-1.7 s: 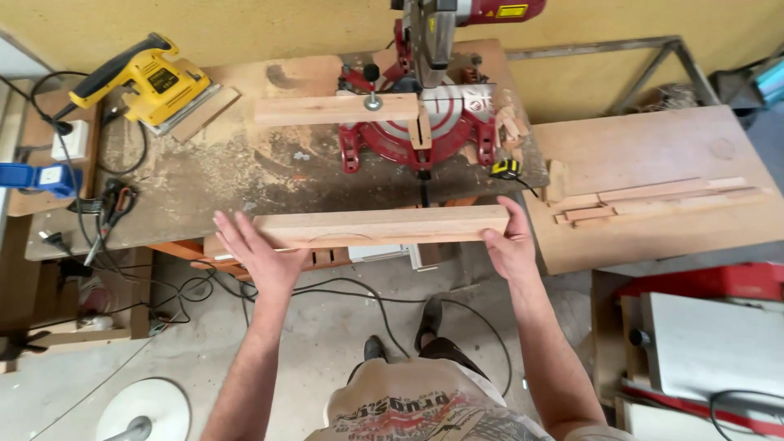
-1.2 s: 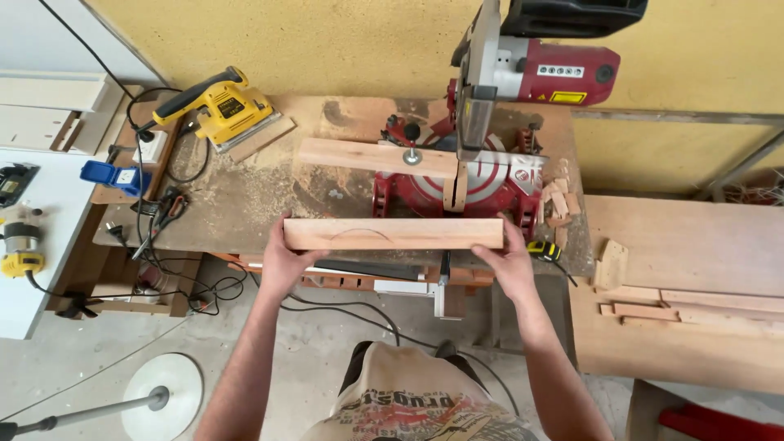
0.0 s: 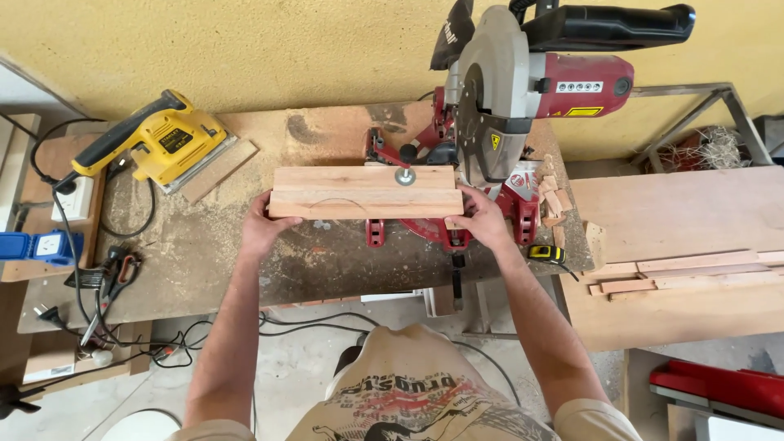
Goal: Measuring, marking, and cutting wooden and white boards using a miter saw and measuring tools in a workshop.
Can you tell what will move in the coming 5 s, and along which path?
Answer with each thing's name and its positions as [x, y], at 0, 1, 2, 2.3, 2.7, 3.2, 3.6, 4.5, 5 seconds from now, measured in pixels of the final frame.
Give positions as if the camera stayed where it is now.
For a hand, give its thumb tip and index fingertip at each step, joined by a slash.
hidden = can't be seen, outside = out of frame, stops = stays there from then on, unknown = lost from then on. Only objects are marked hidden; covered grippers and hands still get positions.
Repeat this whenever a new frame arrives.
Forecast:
red and grey miter saw head: [514, 86] [514, 86] [512, 83] [503, 106] [502, 142] [495, 154] [496, 157] [495, 167] [504, 112]
left hand: [301, 225]/[271, 196] [344, 225]/[341, 197] [421, 212]/[424, 199] [424, 210]/[424, 201] [429, 208]/[425, 206] [429, 211]/[425, 208] [430, 215]/[424, 209] [430, 214]/[424, 207] [422, 209]/[421, 195]
right hand: [446, 222]/[457, 186] [444, 223]/[455, 186] [557, 59]/[579, 58] [531, 116]/[555, 110] [528, 191]/[544, 175] [523, 207]/[538, 190] [516, 215]/[530, 193] [508, 241]/[520, 213] [552, 123]/[563, 98]

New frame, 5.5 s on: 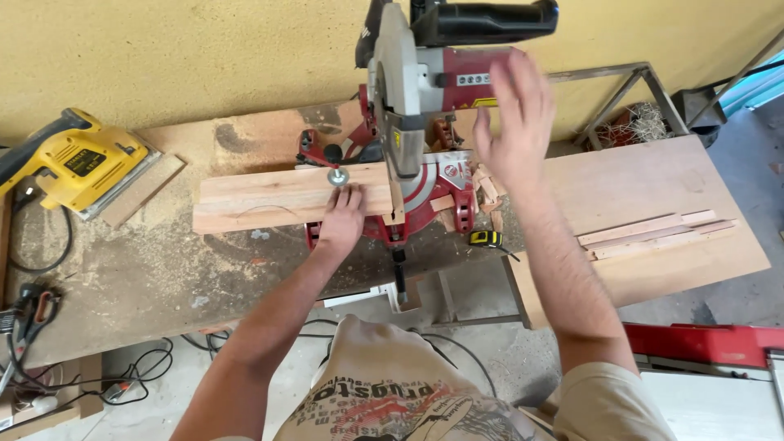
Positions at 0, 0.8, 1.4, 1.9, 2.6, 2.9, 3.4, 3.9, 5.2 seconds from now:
wooden board with curved mark: [294, 209] [300, 211] [296, 212] [277, 222] [287, 266] [295, 269] [302, 217] [302, 208] [301, 206]
small wooden offcut: [442, 203] [492, 180] hidden hidden hidden hidden hidden hidden hidden
left hand: [357, 207]/[363, 188] [359, 207]/[367, 188] [304, 225]/[295, 231] [266, 228]/[266, 229] [285, 257]/[293, 271] [307, 249]/[288, 247] [214, 229]/[199, 221] [231, 233]/[202, 208] [233, 234]/[201, 207]
right hand: [481, 112]/[489, 86] [485, 191]/[488, 183] [376, 216]/[377, 198] [372, 231]/[389, 206] [369, 246]/[355, 248] [389, 237]/[389, 221] [374, 219]/[391, 197] [377, 217]/[382, 181] [376, 217]/[382, 186]

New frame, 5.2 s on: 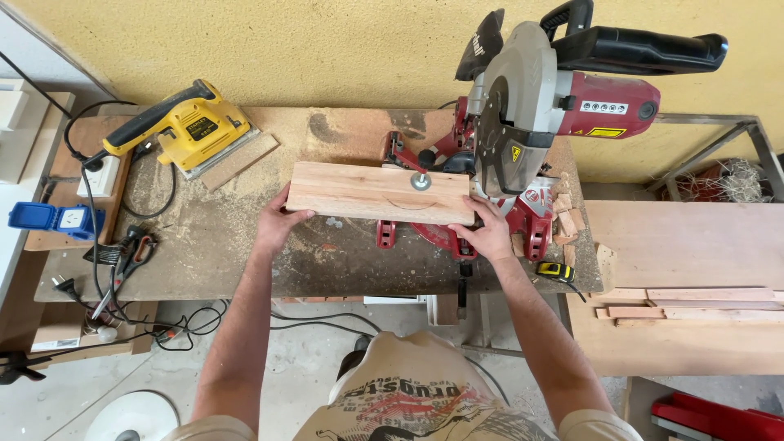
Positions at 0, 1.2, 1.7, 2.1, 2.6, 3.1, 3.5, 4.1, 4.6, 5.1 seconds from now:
red and grey miter saw head: [539, 98] [539, 98] [539, 98] [538, 102] [527, 142] [515, 165] [512, 169] [508, 179] [530, 120] [532, 98]
left hand: [314, 216]/[290, 185] [437, 226]/[443, 204] [433, 217]/[441, 204] [430, 213]/[441, 192] [426, 222]/[439, 210] [424, 224]/[439, 206] [437, 214]/[437, 210] [436, 214]/[436, 208] [428, 218]/[442, 200] [432, 215]/[439, 201]
right hand: [451, 226]/[465, 197] [452, 226]/[466, 198] [524, 183]/[527, 181] [610, 84]/[614, 95] [551, 172]/[572, 132] [530, 224]/[554, 208] [526, 233]/[544, 213] [514, 251]/[532, 228] [571, 121]/[602, 84] [450, 232]/[469, 194]

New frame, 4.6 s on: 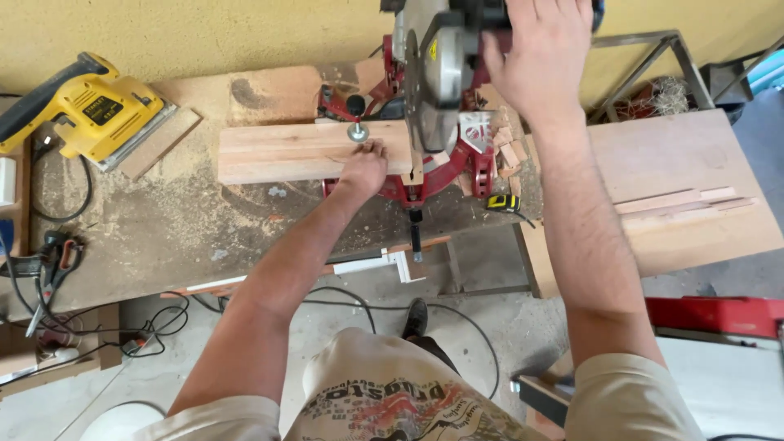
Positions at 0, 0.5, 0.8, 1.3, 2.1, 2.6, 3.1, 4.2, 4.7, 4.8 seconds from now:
wooden board with curved mark: [316, 162] [323, 155] [323, 155] [316, 156] [305, 192] [302, 195] [304, 182] outside outside outside
red and grey miter saw head: [451, 43] [451, 20] stops
small wooden offcut: [440, 158] [440, 158] [440, 158] [440, 158] [502, 135] hidden hidden hidden hidden hidden
left hand: [375, 169]/[386, 148] [379, 166]/[384, 151] [362, 168]/[344, 147] [259, 184]/[222, 156] [218, 202]/[211, 185] [212, 203]/[203, 192] [218, 188]/[209, 179] [458, 305]/[449, 308] [530, 422]/[520, 424] outside
right hand: [486, 33]/outside [396, 178]/[408, 135] [391, 174]/[397, 145] [392, 173]/[400, 145] [495, 134]/[511, 143] [331, 119]/[364, 116] [336, 109]/[360, 104] outside outside outside

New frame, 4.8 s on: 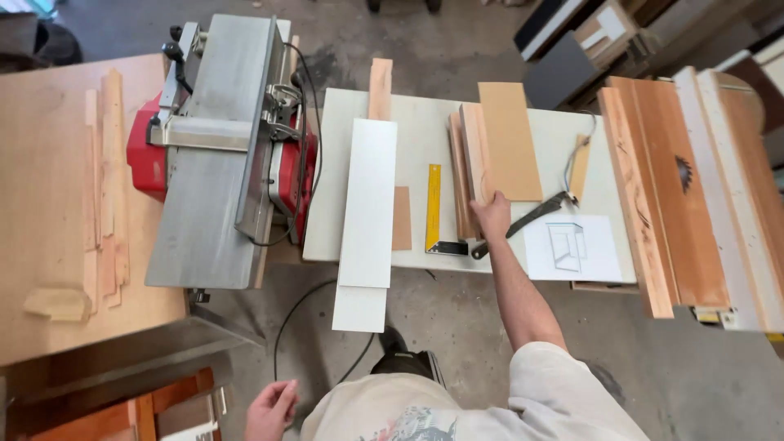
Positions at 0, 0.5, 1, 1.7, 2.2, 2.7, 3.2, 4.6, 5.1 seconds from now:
white board: [369, 202] [369, 202] [370, 206] [362, 265] outside outside outside outside outside
left hand: [293, 384]/[297, 389] [348, 317]/[339, 311] [359, 278]/[338, 280] [302, 346]/[302, 352] outside outside outside outside outside
right hand: [473, 202]/[487, 205] [437, 164]/[444, 157] [385, 133]/[394, 121] [398, 171]/[400, 155] [252, 388]/[241, 370] outside outside outside outside

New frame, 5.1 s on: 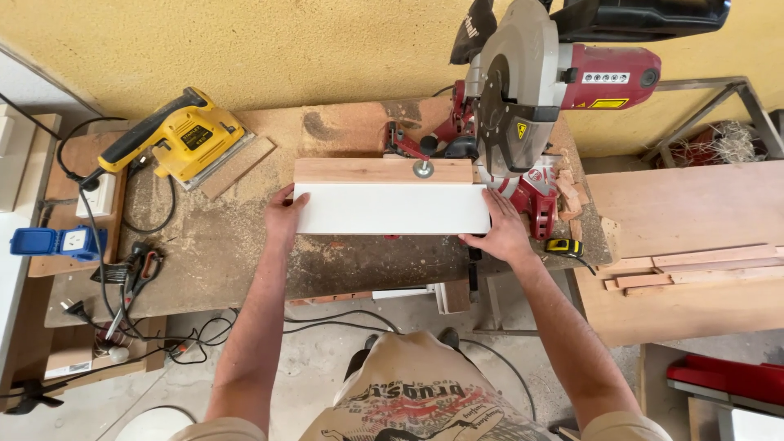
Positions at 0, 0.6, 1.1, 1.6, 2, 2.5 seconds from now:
left hand: [308, 195]/[294, 186] [307, 196]/[293, 188] [310, 196]/[294, 186] [310, 196]/[295, 187] [312, 194]/[295, 186] [315, 190]/[300, 170]

